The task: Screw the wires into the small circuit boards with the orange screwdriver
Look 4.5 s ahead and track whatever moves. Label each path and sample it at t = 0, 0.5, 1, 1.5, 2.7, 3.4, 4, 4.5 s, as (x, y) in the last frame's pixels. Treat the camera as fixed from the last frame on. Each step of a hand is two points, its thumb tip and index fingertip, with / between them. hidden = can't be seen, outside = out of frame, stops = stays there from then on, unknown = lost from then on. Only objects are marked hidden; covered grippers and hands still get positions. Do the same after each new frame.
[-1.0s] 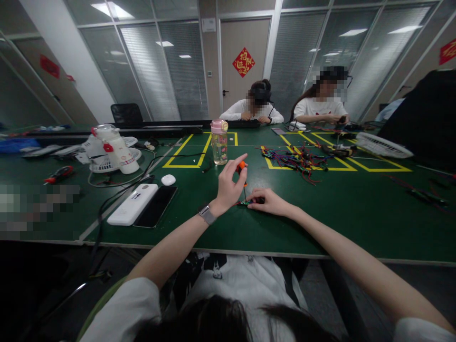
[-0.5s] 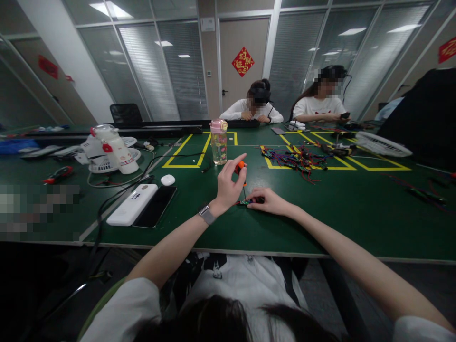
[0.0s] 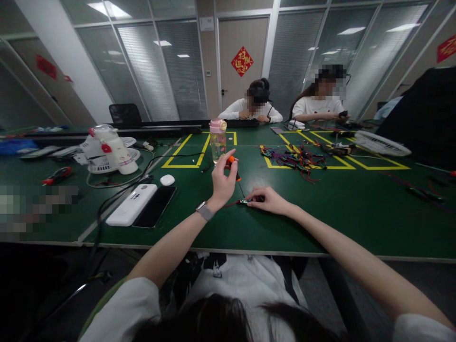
orange and black screwdriver: (237, 177) (235, 177) (233, 177) (232, 176) (230, 174) stops
left hand: (236, 161)/(236, 150) (232, 162)/(230, 154) (227, 162)/(225, 155) (225, 161)/(222, 153) (220, 157)/(219, 150) (218, 156)/(218, 149) stops
right hand: (247, 205)/(245, 202) (249, 198)/(251, 201) (248, 198)/(248, 198) (249, 195)/(248, 197) (247, 198)/(244, 199) (248, 202)/(250, 202) (254, 194)/(252, 196) (250, 200)/(247, 200)

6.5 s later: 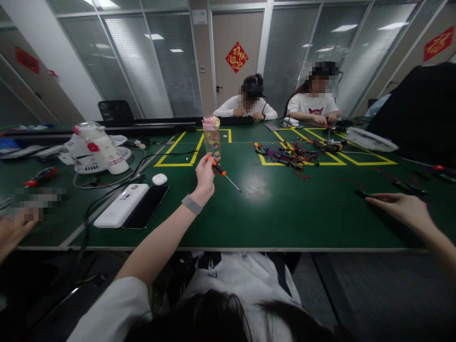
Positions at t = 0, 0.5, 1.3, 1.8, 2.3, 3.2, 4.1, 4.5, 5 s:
orange and black screwdriver: (223, 173) (225, 175) (226, 176) (226, 176) (228, 177) (229, 179) stops
small circuit board with wires: (363, 195) (386, 186) (396, 185) (393, 183) (389, 181) stops
small circuit board with wires: hidden hidden hidden hidden (321, 158) (327, 159) (338, 157) (349, 154) (361, 149)
left hand: (213, 158)/(212, 152) (215, 160)/(216, 155) (216, 161)/(217, 156) (217, 162)/(217, 155) (218, 162)/(219, 156) (219, 162)/(221, 157) stops
right hand: (366, 199)/(372, 202) (384, 186)/(395, 190) (393, 185)/(405, 188) (369, 170)/(374, 174) (315, 162)/(315, 160) (324, 161)/(324, 161) (335, 156)/(334, 153) (341, 155)/(338, 153) (356, 150)/(361, 143)

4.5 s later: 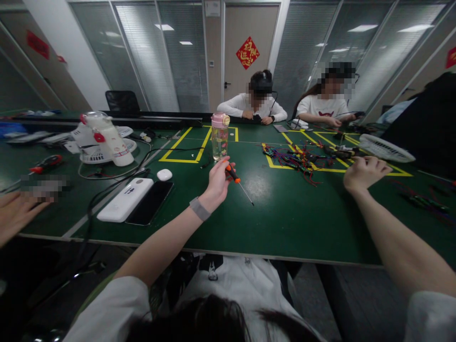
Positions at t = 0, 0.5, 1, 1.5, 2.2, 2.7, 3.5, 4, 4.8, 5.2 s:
orange and black screwdriver: (237, 181) (238, 181) (235, 173) (238, 176) (243, 177) (239, 174) (240, 175) (243, 178) (246, 182) (248, 183)
small circuit board with wires: (362, 162) (377, 158) (260, 185) (245, 205) (246, 203) (245, 202) (248, 205) stops
left hand: (229, 163)/(230, 157) (229, 163)/(231, 158) (224, 153)/(225, 146) (232, 154)/(234, 144) (244, 162)/(245, 150) (238, 158)/(240, 146) (240, 159)/(242, 147) (245, 163)/(246, 151) (249, 167)/(252, 156) (252, 169)/(256, 158)
right hand: (353, 163)/(350, 160) (370, 159)/(377, 152) (265, 186)/(265, 184) (249, 204)/(246, 203) (251, 204)/(247, 204) (250, 206)/(245, 206) (251, 206)/(245, 205) (252, 205)/(245, 197) (250, 206)/(247, 205) (249, 206)/(247, 205)

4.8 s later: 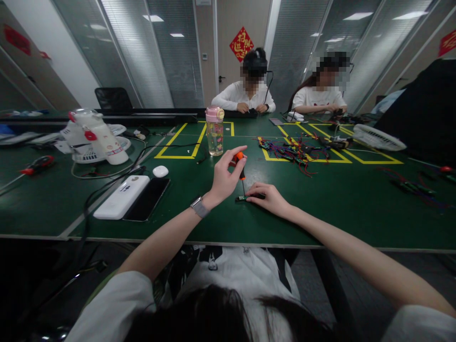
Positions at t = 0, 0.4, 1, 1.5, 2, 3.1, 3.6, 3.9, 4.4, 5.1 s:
left hand: (245, 159)/(247, 148) (247, 161)/(251, 150) (247, 161)/(251, 150) (247, 161)/(250, 149) (250, 162)/(259, 154) (248, 157)/(255, 154) (243, 157)/(253, 152) (245, 158)/(248, 153) stops

